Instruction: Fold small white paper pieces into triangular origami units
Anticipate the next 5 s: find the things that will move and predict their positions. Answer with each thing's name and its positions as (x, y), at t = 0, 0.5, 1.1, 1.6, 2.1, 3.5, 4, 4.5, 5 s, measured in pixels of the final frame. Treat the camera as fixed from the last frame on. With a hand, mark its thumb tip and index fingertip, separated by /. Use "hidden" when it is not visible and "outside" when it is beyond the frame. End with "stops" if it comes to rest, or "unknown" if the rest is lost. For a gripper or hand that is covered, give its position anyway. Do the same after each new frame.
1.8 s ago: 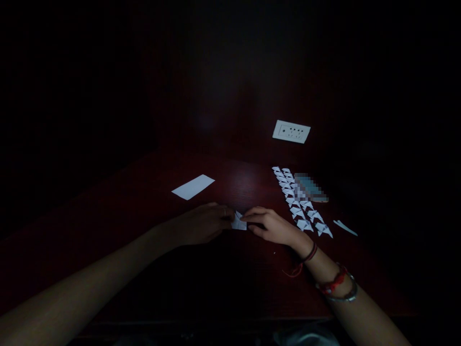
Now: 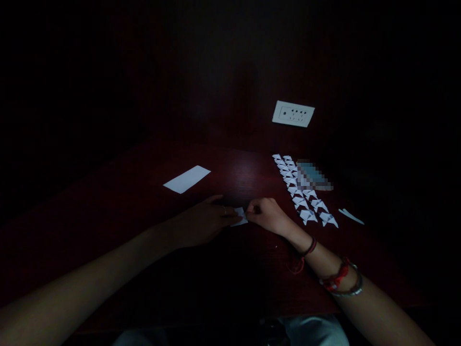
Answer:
left hand: (221, 225)/(244, 222) (218, 222)/(243, 221) (213, 223)/(243, 220) (211, 226)/(240, 221) (216, 227)/(242, 221) stops
right hand: (250, 215)/(248, 218) (250, 216)/(249, 218) (252, 220)/(244, 222) (253, 222)/(247, 224) (250, 219)/(245, 218) (248, 219)/(243, 223) (249, 223)/(241, 225) (252, 223)/(245, 227) (253, 224)/(249, 229)

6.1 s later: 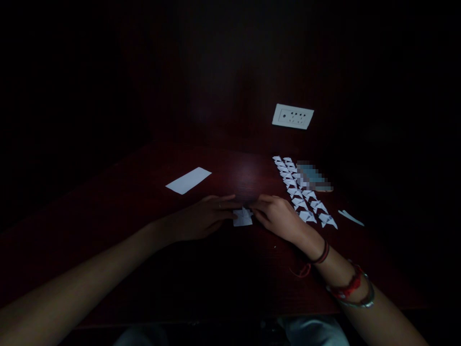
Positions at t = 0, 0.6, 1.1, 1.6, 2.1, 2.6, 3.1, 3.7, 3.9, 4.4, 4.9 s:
left hand: (221, 220)/(240, 220) (228, 222)/(243, 219) (226, 229)/(244, 222) (221, 228)/(245, 221) (220, 227)/(243, 221) (222, 228)/(244, 223) (223, 230)/(245, 221) (225, 230)/(245, 221) (227, 232)/(246, 221) (225, 228)/(243, 221) (223, 226)/(242, 220)
right hand: (257, 211)/(249, 210) (250, 222)/(244, 219) (252, 219)/(247, 223) (253, 221)/(247, 221) (251, 222)/(250, 221) (251, 223)/(250, 222) (251, 218)/(249, 219) stops

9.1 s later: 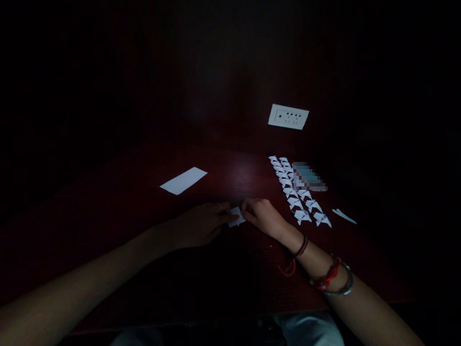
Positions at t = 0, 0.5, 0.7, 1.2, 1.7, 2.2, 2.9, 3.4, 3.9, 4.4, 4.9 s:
left hand: (221, 225)/(241, 218) (218, 226)/(240, 218) (218, 225)/(241, 217) (224, 222)/(232, 208) (225, 212)/(232, 209) (230, 218)/(239, 210) (238, 222)/(238, 213) (231, 223)/(236, 221) (224, 226)/(240, 223) stops
right hand: (245, 213)/(242, 213) (249, 221)/(242, 223) (253, 218)/(248, 220) (244, 229)/(236, 221) (242, 224)/(232, 215) (246, 209)/(244, 196) (246, 218)/(240, 216) (245, 224)/(240, 219) (244, 226)/(243, 223) (243, 218)/(242, 222) (246, 216)/(244, 219)

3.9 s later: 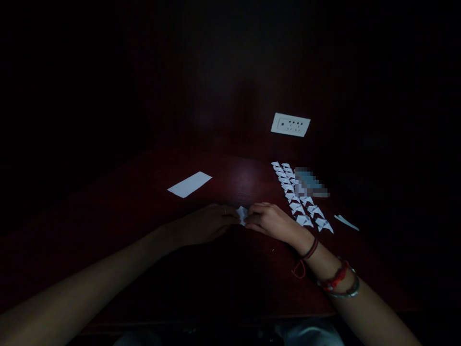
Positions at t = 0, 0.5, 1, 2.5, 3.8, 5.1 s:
left hand: (229, 227)/(244, 224) (228, 226)/(246, 221) (228, 228)/(246, 223) (220, 222)/(244, 224) (215, 220)/(241, 224) (220, 226)/(242, 222)
right hand: (248, 228)/(247, 225) (247, 220)/(246, 223) (249, 218)/(248, 221) (254, 224)/(241, 227) (255, 220)/(242, 222) (247, 228)/(243, 223)

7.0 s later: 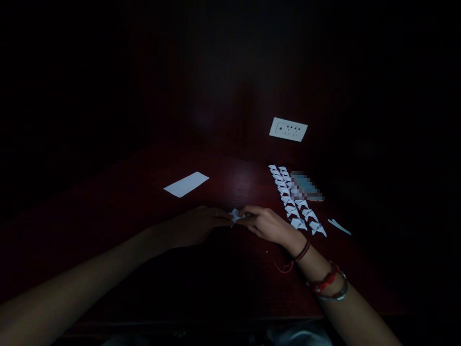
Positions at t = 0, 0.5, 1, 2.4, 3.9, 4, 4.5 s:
left hand: (211, 225)/(235, 226) (211, 226)/(234, 225) (209, 226)/(235, 226) (215, 228)/(236, 224) (229, 210)/(232, 212) stops
right hand: (247, 225)/(235, 225) (247, 228)/(236, 225) (251, 224)/(242, 225) (240, 222)/(235, 221) (238, 212)/(236, 212) (237, 213)/(236, 212) (241, 216)/(238, 215)

